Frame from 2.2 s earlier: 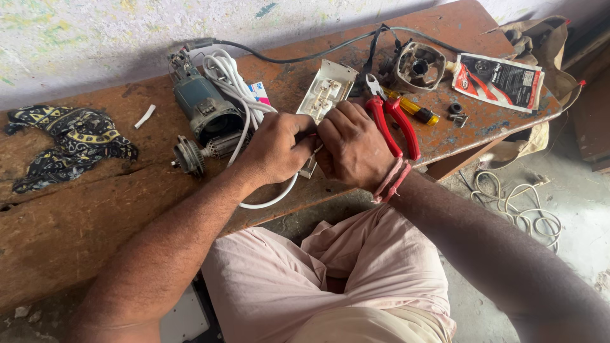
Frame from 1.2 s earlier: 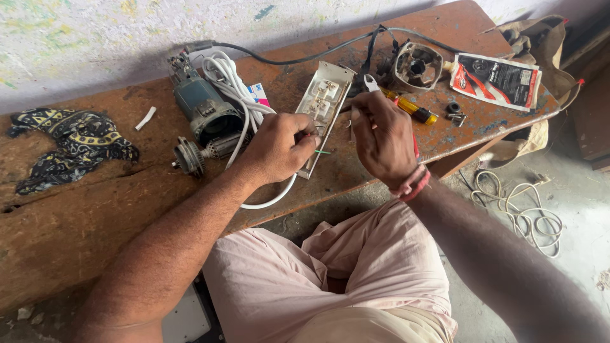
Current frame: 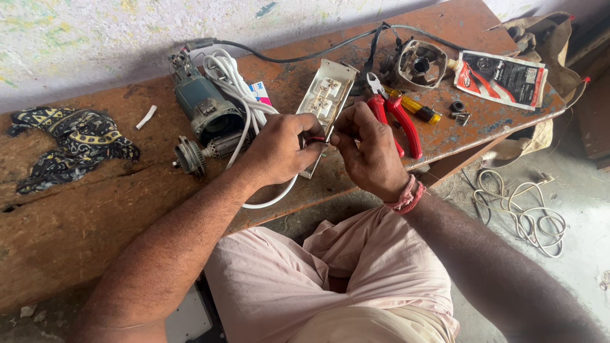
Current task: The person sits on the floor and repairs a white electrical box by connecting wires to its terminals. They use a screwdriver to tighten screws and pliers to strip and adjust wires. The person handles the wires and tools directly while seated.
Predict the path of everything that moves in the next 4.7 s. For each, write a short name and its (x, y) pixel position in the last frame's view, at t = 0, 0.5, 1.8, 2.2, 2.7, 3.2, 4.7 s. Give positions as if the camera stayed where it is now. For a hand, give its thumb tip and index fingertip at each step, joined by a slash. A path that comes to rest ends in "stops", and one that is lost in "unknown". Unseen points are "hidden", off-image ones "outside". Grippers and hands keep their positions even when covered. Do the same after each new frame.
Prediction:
left hand: (325, 148)/(319, 141) (324, 143)/(321, 141) (319, 143)/(319, 140) (321, 144)/(319, 141) (319, 132)/(317, 129) (314, 151)/(316, 138) (300, 149)/(289, 143)
right hand: (334, 136)/(341, 128) (346, 128)/(352, 120) (342, 139)/(346, 132) (334, 138)/(345, 129) (334, 140)/(345, 135) (328, 150)/(342, 140) (316, 175)/(323, 162)

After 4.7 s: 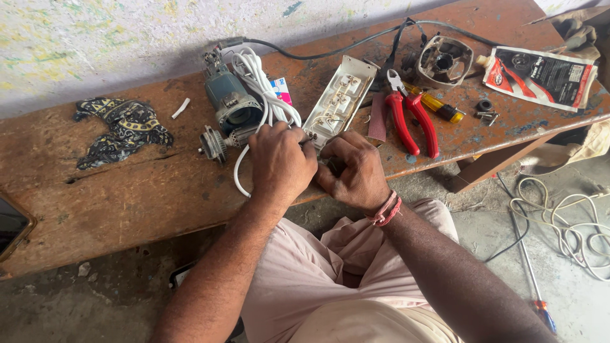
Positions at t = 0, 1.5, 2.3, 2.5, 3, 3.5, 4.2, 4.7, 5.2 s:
left hand: (311, 144)/(301, 138) (313, 143)/(305, 143) (313, 134)/(311, 118) (317, 136)/(320, 112) (323, 140)/(319, 108) (317, 137)/(309, 100) (296, 155)/(298, 143) (298, 160)/(296, 150) (304, 162)/(299, 154)
right hand: (321, 169)/(329, 158) (333, 150)/(336, 143) (330, 149)/(323, 141) (331, 148)/(324, 142) (322, 158)/(330, 153) (324, 157)/(326, 150) (328, 156)/(327, 144) (325, 148)/(328, 144) (333, 149)/(333, 146)

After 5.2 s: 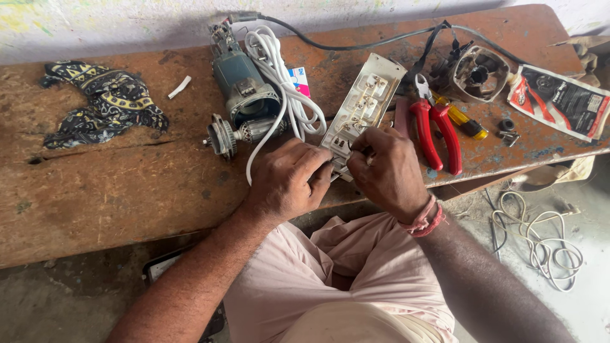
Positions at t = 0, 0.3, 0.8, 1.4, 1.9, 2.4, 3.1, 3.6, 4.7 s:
left hand: (329, 165)/(326, 157) (335, 165)/(329, 147) (339, 165)/(335, 157) (342, 147)/(334, 141) (326, 162)/(323, 149) (327, 173)/(322, 159) (329, 174)/(322, 159) (326, 175)/(323, 159) (344, 173)/(334, 170)
right hand: (359, 153)/(359, 149) (352, 158)/(352, 151) (349, 170)/(346, 158) (353, 162)/(350, 151) (355, 160)/(358, 153) (354, 162)/(356, 158) (353, 158)/(357, 158) stops

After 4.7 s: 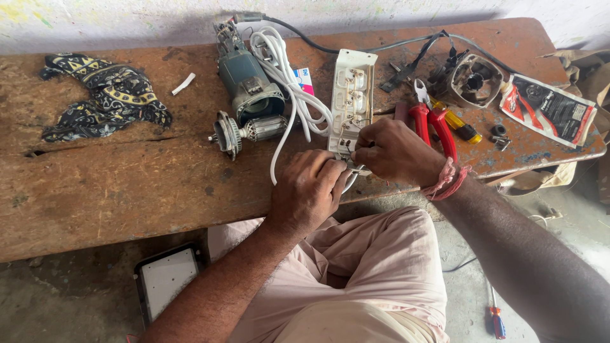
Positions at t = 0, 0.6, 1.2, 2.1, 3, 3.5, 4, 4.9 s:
white power cable: (295, 94) (295, 95) (299, 96) (315, 96) (317, 98) stops
left hand: (348, 173)/(340, 169) (348, 175)/(340, 169) (344, 160)/(343, 153) (342, 147)/(382, 104) (346, 142)/(370, 104) (347, 144)/(367, 109) (350, 146)/(366, 112) (345, 144)/(370, 109)

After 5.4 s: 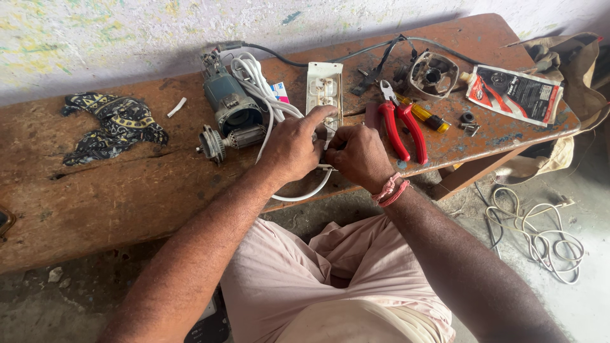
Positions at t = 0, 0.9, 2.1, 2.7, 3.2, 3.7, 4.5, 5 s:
yellow and black screwdriver: (421, 113) (421, 113) (463, 96) (320, 89) (321, 87) (323, 85) (328, 80) (332, 78)
left hand: (318, 143)/(333, 107) (317, 141)/(336, 106) (310, 123)/(309, 102) (318, 123)/(317, 115) (321, 127)/(320, 118) (324, 128)/(322, 118) (323, 126)/(318, 121) (321, 129)/(317, 126)
right hand: (332, 153)/(333, 149) (433, 114)/(440, 108) (499, 100)/(521, 85) (328, 67)/(323, 42) (329, 62)/(319, 44) (339, 65)/(315, 47) (347, 58)/(324, 40) (357, 50)/(340, 40)

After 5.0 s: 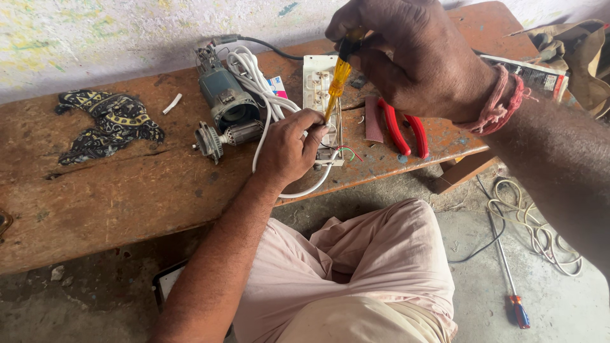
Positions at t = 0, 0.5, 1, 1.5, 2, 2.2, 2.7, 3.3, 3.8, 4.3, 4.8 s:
yellow and black screwdriver: (339, 78) (341, 81) (331, 82) (333, 84) (336, 87) (336, 80) (340, 82) (337, 79) (335, 84) (338, 89) (334, 91)
left hand: (326, 128)/(321, 125) (326, 127)/(322, 124) (315, 140)/(322, 115) stops
right hand: (365, 49)/(348, 39) (365, 58)/(342, 45) (332, 60)/(313, 35) (325, 75)/(311, 32) (330, 82)/(326, 25) (335, 67)/(318, 25) (345, 76)/(334, 21) (330, 77)/(335, 18) (321, 79)/(325, 25) (335, 73)/(328, 33) (324, 82)/(333, 40)

